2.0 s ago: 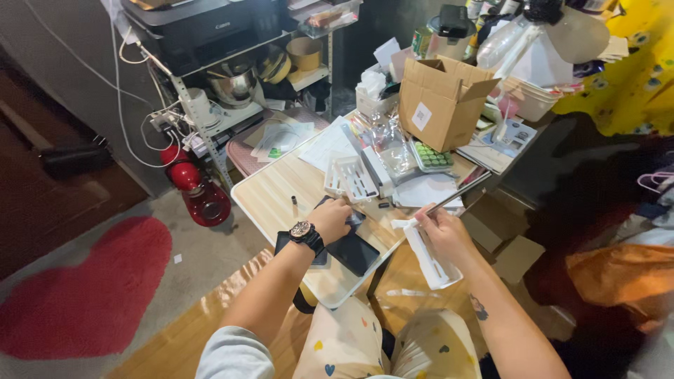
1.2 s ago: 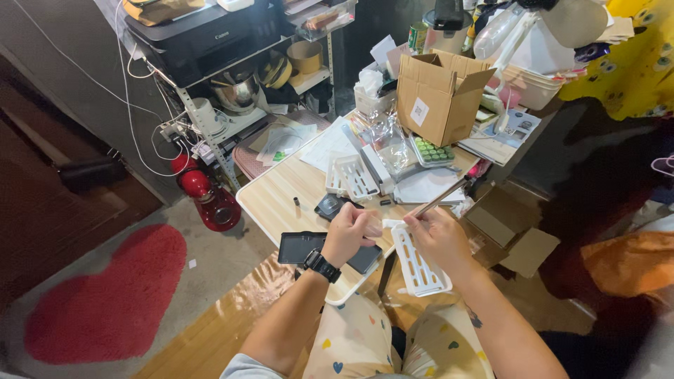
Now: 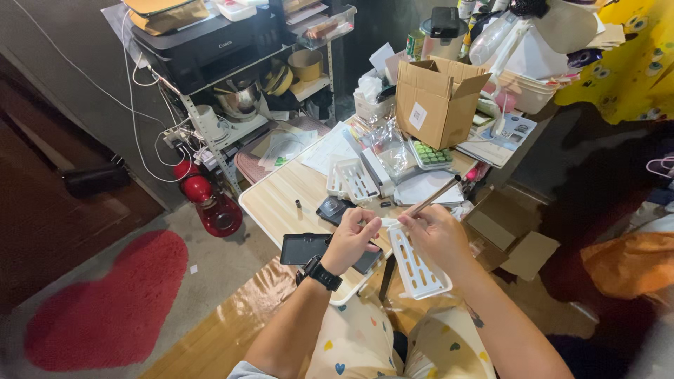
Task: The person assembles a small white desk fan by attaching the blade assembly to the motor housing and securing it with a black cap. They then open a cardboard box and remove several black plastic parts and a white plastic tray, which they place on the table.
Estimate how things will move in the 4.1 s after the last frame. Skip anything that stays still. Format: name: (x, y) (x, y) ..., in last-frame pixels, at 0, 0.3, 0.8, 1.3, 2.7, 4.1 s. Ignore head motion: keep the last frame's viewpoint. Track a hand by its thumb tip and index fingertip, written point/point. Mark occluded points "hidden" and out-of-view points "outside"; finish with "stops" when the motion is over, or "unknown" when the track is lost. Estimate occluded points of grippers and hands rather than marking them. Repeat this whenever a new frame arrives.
white slotted plastic tray: (418, 264) (418, 263) (421, 265) (425, 266) (433, 259) (439, 264)
metal rod: (432, 198) (431, 194) (430, 192) (425, 185) (432, 178) (467, 188)
clear adhesive mounting pad: (373, 223) (373, 223) (372, 225) (374, 229) hidden (388, 219)
left hand: (378, 221)/(376, 221) (375, 220)/(375, 219) (372, 224)/(371, 213) (374, 238)/(373, 198) (381, 237)/(391, 218) (391, 245)/(380, 207)
right hand: (402, 221)/(408, 217) (402, 219)/(406, 216) (402, 221)/(404, 217) (400, 222)/(405, 223) (405, 216)/(404, 222) (424, 214)/(418, 213)

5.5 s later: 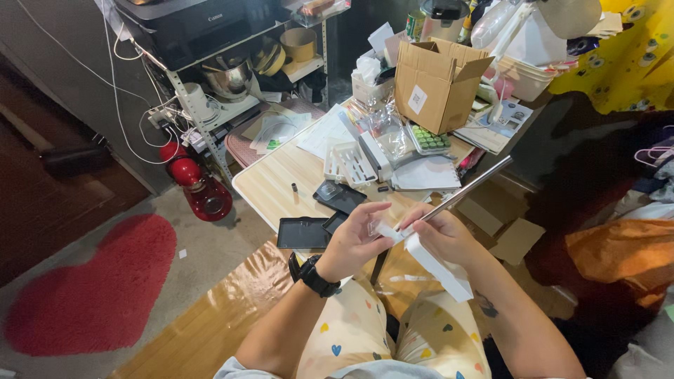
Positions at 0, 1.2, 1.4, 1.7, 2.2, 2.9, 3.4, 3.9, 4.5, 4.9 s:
white slotted plastic tray: (439, 267) (435, 285) (468, 270) (437, 255) (413, 233) (437, 211) (423, 224) (416, 224) (411, 221) (408, 223)
metal rod: (456, 197) (445, 224) (474, 212) (440, 202) (406, 192) (429, 175) (416, 194) (404, 191) (405, 187) (400, 188)
small white plastic connector: (388, 232) (372, 247) (355, 247) (328, 242) (310, 231) (312, 219) (317, 215) (319, 206) stops
clear adhesive mounting pad: (375, 225) (363, 243) (348, 238) (317, 237) (298, 227) (300, 219) (306, 210) (312, 201) stops
left hand: (389, 243)/(388, 205) (372, 256)/(370, 227) (356, 249)/(364, 223) (329, 250)/(328, 215) (307, 239)/(301, 210) (312, 225)/(300, 204) (318, 216)/(307, 195) (338, 170)/(325, 175) (329, 171)/(326, 168) (330, 182)/(319, 182)
right hand: (416, 225)/(406, 230) (428, 234)/(415, 234) (480, 218)/(459, 221) (426, 207)/(418, 208) (394, 200)/(389, 203) (420, 180)/(412, 186) (408, 200)/(400, 200) (395, 199)/(386, 201) (398, 193)/(389, 197) (393, 193)/(382, 199)

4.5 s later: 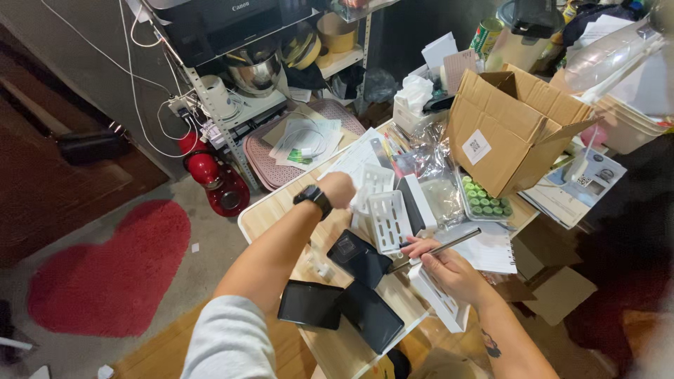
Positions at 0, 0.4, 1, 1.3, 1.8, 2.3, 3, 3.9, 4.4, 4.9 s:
white slotted plastic tray: (437, 297) (432, 294) (453, 312) (492, 376) outside outside (484, 364) (484, 333) (468, 331) (447, 333)
metal rod: (434, 251) (427, 248) (451, 258) (501, 305) (506, 309) (496, 310) (485, 290) (462, 285) (488, 275) (468, 269)
small white plastic connector: hidden hidden (348, 260) (363, 311) (391, 314) (402, 334) (400, 317) (415, 290) (406, 284) (400, 284)
left hand: (345, 203)/(342, 198) (344, 223)/(332, 219) (338, 269)/(332, 254) (351, 313)/(349, 302) (385, 319)/(388, 296) (403, 340)/(399, 330) (407, 332)/(400, 314) (407, 316)/(413, 302) (323, 256)/(310, 236) (358, 252)/(352, 238)
right hand: (424, 257)/(413, 259) (418, 254)/(404, 258) (446, 260)/(430, 262) (497, 310)/(470, 306) (499, 311)/(475, 305) (490, 312)/(465, 307) (473, 295)/(451, 297) (469, 296)/(443, 282) (472, 274)/(456, 275) (449, 274)/(441, 271)

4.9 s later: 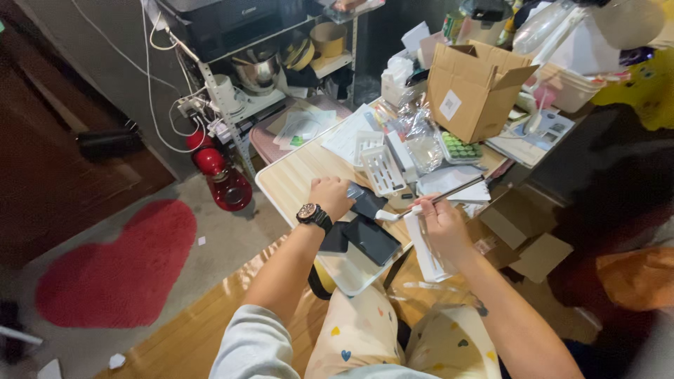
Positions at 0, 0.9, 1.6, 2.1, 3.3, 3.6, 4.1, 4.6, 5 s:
white slotted plastic tray: (427, 251) (421, 250) (421, 246) (419, 240) (409, 228) (415, 234) (412, 238) (428, 235) (427, 226)
metal rod: (440, 197) (433, 192) (435, 189) (436, 186) (429, 176) (426, 178) (438, 183) (431, 174) (413, 171)
small white plastic connector: (386, 216) (378, 212) (375, 211) (371, 209) (373, 201) (373, 204) (382, 206) (386, 210) (380, 216)
clear adhesive mounting pad: hidden (358, 209) (362, 210) (358, 205) (363, 195) (365, 193) (372, 199) (374, 206) (368, 214)
left hand: (351, 201)/(346, 190) (352, 199)/(354, 195) (360, 222)/(358, 191) (358, 216)/(351, 218) (365, 201)/(361, 187) (364, 197)/(366, 194) (373, 197)/(372, 194) (336, 203)/(333, 190) (316, 204)/(307, 190)
right hand: (425, 201)/(420, 203) (413, 197)/(409, 197) (418, 194)/(411, 197) (418, 189)/(410, 194) (408, 187)/(403, 190) (400, 192)/(394, 195) (397, 201)/(397, 202) (401, 200)/(401, 206) (390, 202)/(393, 205)

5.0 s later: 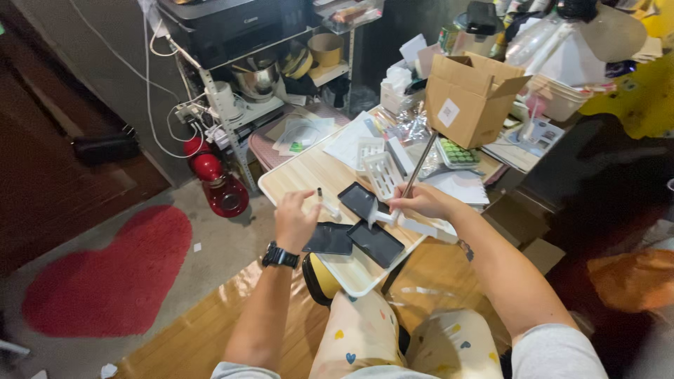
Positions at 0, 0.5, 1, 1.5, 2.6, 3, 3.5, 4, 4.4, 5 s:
white slotted plastic tray: (429, 227) (414, 233) (411, 222) (424, 222) (443, 219) (443, 218) (444, 247) (447, 271) (442, 292) (393, 278)
metal rod: (416, 174) (407, 179) (418, 167) (415, 166) (427, 174) (417, 181) (439, 193) (456, 206) (440, 230) (389, 227)
small white plastic connector: (382, 217) (380, 224) (384, 219) (395, 218) (395, 212) (390, 216) (403, 224) (410, 239) (393, 267) (362, 275)
clear adhesive mounting pad: (373, 214) (371, 222) hidden hidden (384, 211) (380, 217) (392, 218) (402, 231) hidden hidden
left hand: (321, 204)/(312, 190) (329, 195)/(325, 197) (380, 183)/(375, 184) (391, 180)/(392, 173) (338, 163)/(334, 158) (392, 198)/(393, 190) (334, 210)/(338, 208) (408, 247)/(395, 217) (407, 275)/(390, 244) (374, 277)/(370, 271)
right hand: (392, 203)/(395, 207) (387, 210)/(385, 206) (391, 188)/(388, 190) (397, 187)/(397, 191) (403, 188)/(400, 189) (394, 196)/(389, 195) (419, 198)/(407, 201) (434, 211)/(418, 221) (418, 244)/(410, 255) (374, 248)/(371, 250)

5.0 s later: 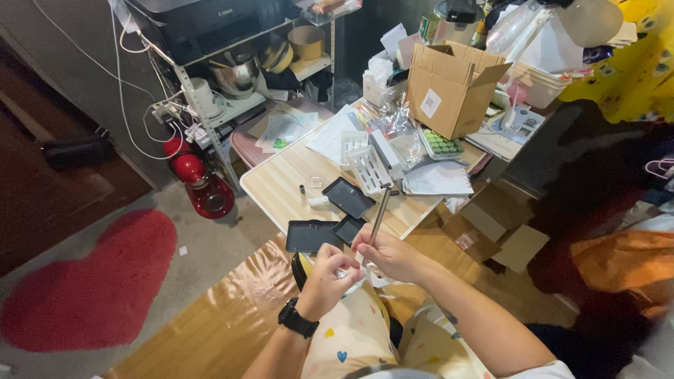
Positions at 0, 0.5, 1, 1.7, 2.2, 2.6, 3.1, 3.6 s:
white slotted plastic tray: (381, 276) (380, 257) (378, 260) (377, 256) (377, 255) (370, 256) (363, 255) (360, 257)
metal rod: (376, 224) (360, 250) (364, 262) (356, 235) (356, 234) (350, 231) (344, 226) (341, 222)
small white plastic connector: (350, 274) (337, 272) (335, 269) (332, 264) (333, 262) hidden hidden hidden
small black cap: (394, 193) (394, 193) (397, 195) (380, 212) (368, 213) (352, 207) (346, 203) (343, 202)
left hand: (362, 276)/(357, 269) (349, 274)/(345, 264) (343, 269)/(342, 261) (343, 260)/(338, 259) (344, 259)/(340, 256) (350, 244)/(348, 237) (344, 242)/(342, 235) (341, 243)/(338, 234)
right hand: (361, 246)/(359, 248) (400, 225)/(401, 217) (400, 199)/(403, 193) (390, 215)/(390, 199) (368, 217)/(368, 201) (354, 214)/(357, 199) (351, 214)/(351, 198) (344, 225)/(341, 211)

